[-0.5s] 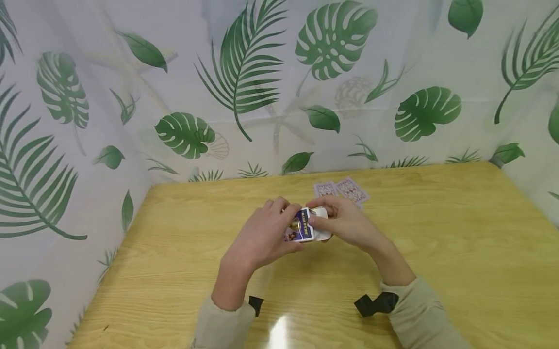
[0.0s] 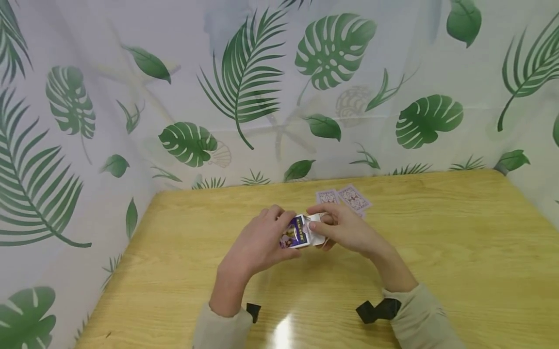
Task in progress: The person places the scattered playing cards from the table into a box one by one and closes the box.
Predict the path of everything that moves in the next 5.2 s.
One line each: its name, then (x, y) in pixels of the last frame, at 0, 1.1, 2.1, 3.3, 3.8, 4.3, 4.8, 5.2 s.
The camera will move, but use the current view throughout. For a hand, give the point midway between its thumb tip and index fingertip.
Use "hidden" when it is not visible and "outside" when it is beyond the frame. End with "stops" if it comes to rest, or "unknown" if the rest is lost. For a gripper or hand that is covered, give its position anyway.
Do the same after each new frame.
purple playing card box: (293, 233) (284, 224) (289, 213) (295, 218) (297, 219) (298, 223) (301, 226) (303, 228)
pink patterned playing card: (354, 199) (354, 199) (355, 198) (355, 200) (353, 195) (337, 206) (336, 214) (338, 218)
left hand: (305, 230) (298, 225) (302, 216) (307, 218) (308, 220) (310, 223) (312, 225) (314, 228)
right hand: (315, 215) (358, 208) (365, 203) (371, 194) (372, 190) (358, 200) (356, 207) (357, 209)

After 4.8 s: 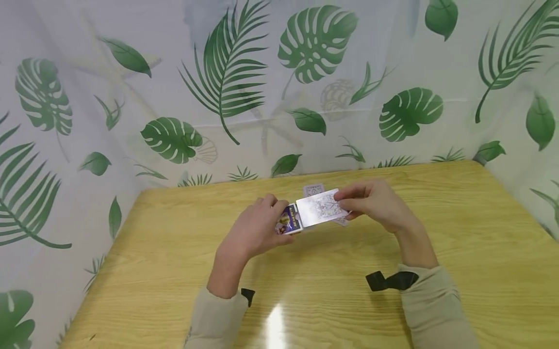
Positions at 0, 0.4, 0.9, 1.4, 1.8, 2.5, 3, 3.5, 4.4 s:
pink patterned playing card: (321, 207) (323, 211) (322, 214) (321, 214) (321, 213) (321, 214) (317, 215) (315, 216) (314, 222)
right hand: (341, 200) (342, 202) (342, 205) (340, 206) (341, 199) (332, 202) (327, 202) (325, 202) (320, 207)

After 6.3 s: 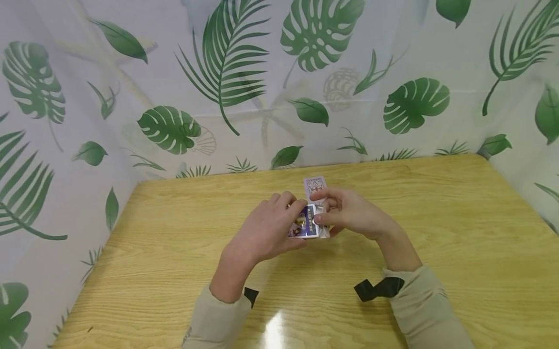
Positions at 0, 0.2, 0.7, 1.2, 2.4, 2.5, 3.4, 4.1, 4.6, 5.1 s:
purple playing card box: (301, 222) (301, 222) (298, 220) (292, 217) (284, 215) stops
pink patterned playing card: (315, 186) (315, 186) (315, 186) (315, 186) (318, 191) (323, 191) (349, 204) (351, 208) (347, 195) (330, 203)
left hand: (313, 221) (313, 221) (310, 219) (303, 215) (296, 212) stops
right hand: (319, 207) (319, 206) (321, 202) (325, 192) (330, 200) (332, 199) (359, 209) (363, 205) (362, 182) (345, 190)

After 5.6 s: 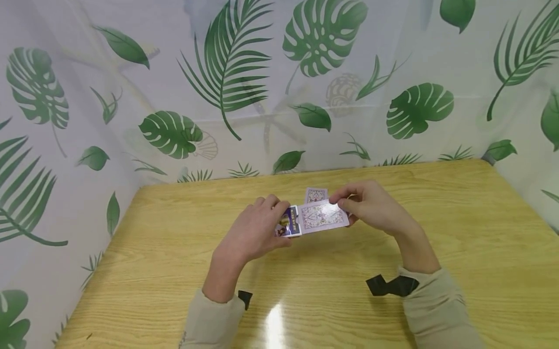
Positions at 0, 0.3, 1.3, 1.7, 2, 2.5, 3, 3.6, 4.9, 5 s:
right hand: (339, 201) (338, 199) (339, 195) (337, 199) (337, 199) (332, 200) (332, 199) (328, 200) (322, 204) (322, 205)

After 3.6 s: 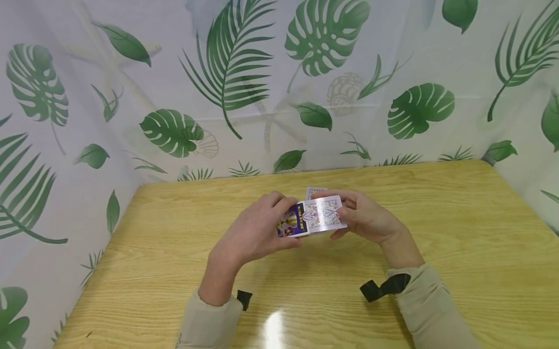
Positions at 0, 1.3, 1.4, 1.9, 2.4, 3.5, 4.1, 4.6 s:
right hand: (330, 199) (323, 204) (323, 204) (319, 206) (314, 208) (319, 205) stops

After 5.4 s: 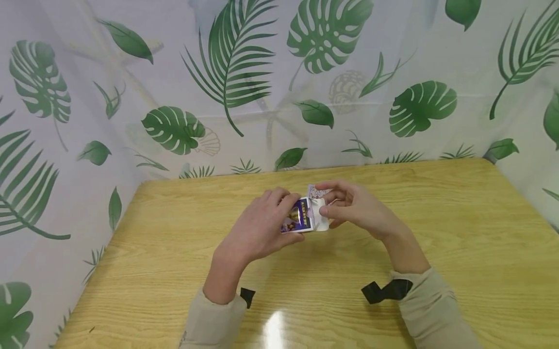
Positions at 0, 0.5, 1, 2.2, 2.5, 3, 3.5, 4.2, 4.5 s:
pink patterned playing card: hidden (337, 208) (340, 207) (352, 215) (354, 215) (353, 213) (348, 199) (331, 211) (328, 210)
right hand: (323, 197) (335, 196) (349, 217) (367, 219) (369, 216) (368, 202) (364, 190) (347, 196) (345, 196)

